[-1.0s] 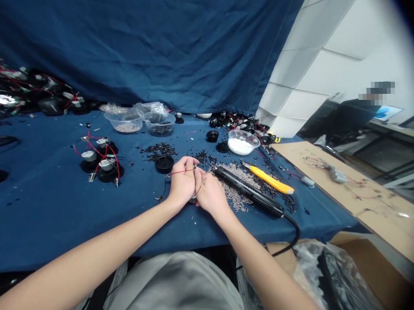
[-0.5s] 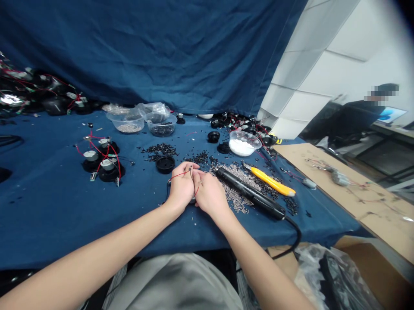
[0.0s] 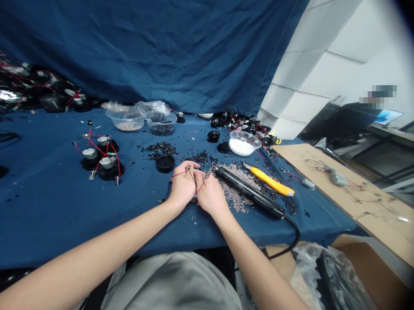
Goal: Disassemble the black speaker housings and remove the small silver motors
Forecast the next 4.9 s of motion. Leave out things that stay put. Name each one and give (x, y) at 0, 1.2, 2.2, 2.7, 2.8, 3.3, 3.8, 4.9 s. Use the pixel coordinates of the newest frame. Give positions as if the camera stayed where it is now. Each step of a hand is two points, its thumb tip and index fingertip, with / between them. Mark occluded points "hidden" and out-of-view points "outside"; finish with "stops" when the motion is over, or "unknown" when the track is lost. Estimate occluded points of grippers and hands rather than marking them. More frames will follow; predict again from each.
small silver motor with red and black wires: (194, 197) (192, 193) hidden hidden hidden (195, 191) (200, 185) (190, 156)
left hand: (193, 163)/(200, 168) (197, 168)/(201, 172) (196, 170)/(204, 176) unknown
right hand: (197, 174)/(191, 179) (197, 176)/(189, 183) (198, 178)/(190, 184) (197, 176)/(192, 189) (198, 176)/(192, 188) (199, 176)/(192, 189) (197, 183)/(198, 195) (182, 158)/(189, 153)

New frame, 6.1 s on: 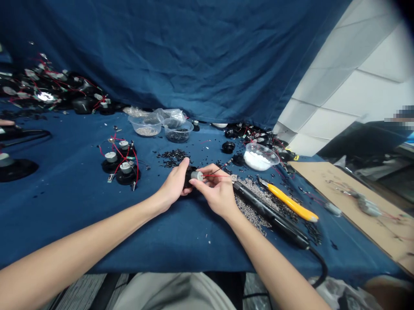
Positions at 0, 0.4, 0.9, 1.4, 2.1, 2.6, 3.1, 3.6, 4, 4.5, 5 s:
small silver motor with red and black wires: (197, 177) (182, 162) hidden hidden hidden hidden hidden hidden hidden hidden hidden
round black speaker housing: (189, 177) (173, 153) (192, 193) (197, 190) (193, 188) (193, 194) (195, 194) (195, 197) (195, 196) (197, 195) (190, 184)
left hand: (192, 158)/(195, 182) (185, 147)/(184, 149) (212, 205)/(210, 178) (213, 203)/(211, 176) (212, 200)/(206, 174) (204, 205)/(209, 182) (212, 201)/(208, 179) (207, 204)/(211, 183) (211, 203)/(209, 181) (209, 202)/(207, 181) (213, 203)/(203, 155)
right hand: (189, 181)/(196, 176) (223, 159)/(216, 168) (192, 199)/(188, 200) (201, 193)/(193, 191) (200, 191)/(190, 186) (195, 197)/(200, 206) (198, 193)/(192, 196) (199, 196)/(198, 205) (196, 197)/(193, 202) (196, 196)/(188, 192) (184, 198)/(181, 193)

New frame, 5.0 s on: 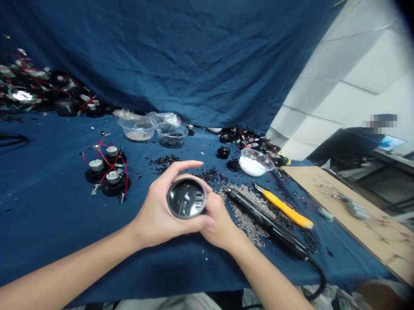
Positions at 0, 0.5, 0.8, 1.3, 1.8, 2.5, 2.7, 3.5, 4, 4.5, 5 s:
round black speaker housing: (186, 198) (176, 171) (187, 187) (194, 197) stops
left hand: (213, 220)/(201, 166) (178, 160)/(186, 160) (207, 202)/(204, 181) (215, 220)/(209, 194) stops
right hand: (180, 213)/(177, 207) (237, 179)/(236, 176) (225, 181)/(223, 180) (225, 175)/(222, 175) (220, 171)/(222, 175) (221, 170)/(223, 174) (220, 174)/(221, 177) (221, 178)/(221, 180) (223, 180)/(221, 181) (220, 175)/(223, 181) (218, 183)/(218, 182)

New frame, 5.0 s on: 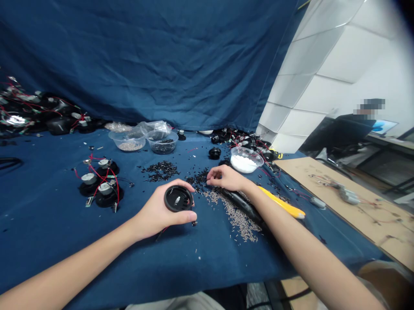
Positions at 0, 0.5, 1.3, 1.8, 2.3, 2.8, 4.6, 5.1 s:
round black speaker housing: (178, 199) (178, 199) (178, 199) (179, 199) (179, 199) (180, 201) (182, 206) (180, 207)
left hand: (199, 216)/(194, 194) (198, 215)/(193, 194) (199, 216)/(194, 194) (199, 216)/(193, 194) (199, 215)/(194, 194) (199, 219)/(194, 195) (201, 224)/(195, 197) (201, 224)/(195, 199)

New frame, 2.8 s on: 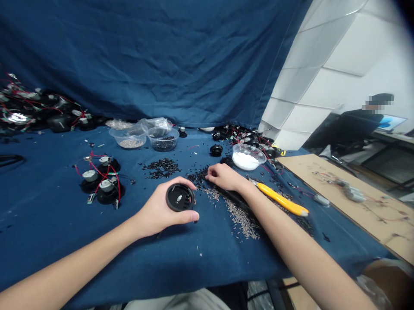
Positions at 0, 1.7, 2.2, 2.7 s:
black corded electric screwdriver: (245, 206) (245, 206) (245, 206) (254, 205)

